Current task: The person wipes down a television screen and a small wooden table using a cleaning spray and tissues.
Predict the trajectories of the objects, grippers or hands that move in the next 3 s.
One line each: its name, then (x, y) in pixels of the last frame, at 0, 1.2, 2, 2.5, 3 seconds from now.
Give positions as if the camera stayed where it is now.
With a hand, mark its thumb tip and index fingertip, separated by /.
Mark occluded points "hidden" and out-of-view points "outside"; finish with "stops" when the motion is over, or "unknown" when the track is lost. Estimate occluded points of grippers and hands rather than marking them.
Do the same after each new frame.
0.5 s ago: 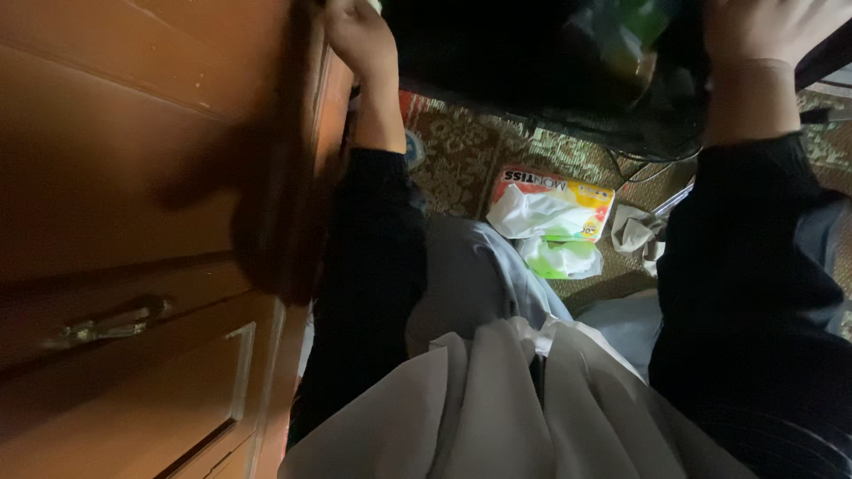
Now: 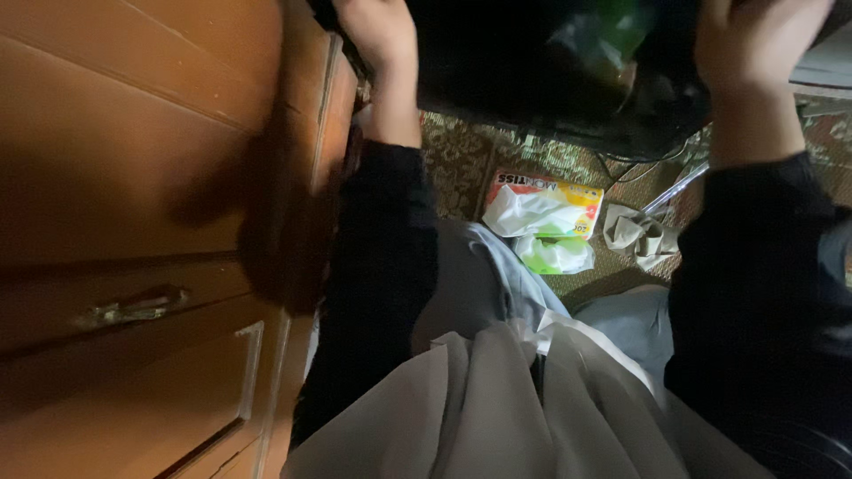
crumpled white tissue: hidden (746, 19) (635, 129) (567, 130) (458, 119)
left hand: outside (721, 33)/(732, 19) (630, 149)/(636, 136) (558, 142)/(560, 131) (449, 124)/(447, 115)
right hand: outside/(746, 22) outside/(763, 5) (783, 19)/(777, 20) (829, 31)/(822, 16) unknown

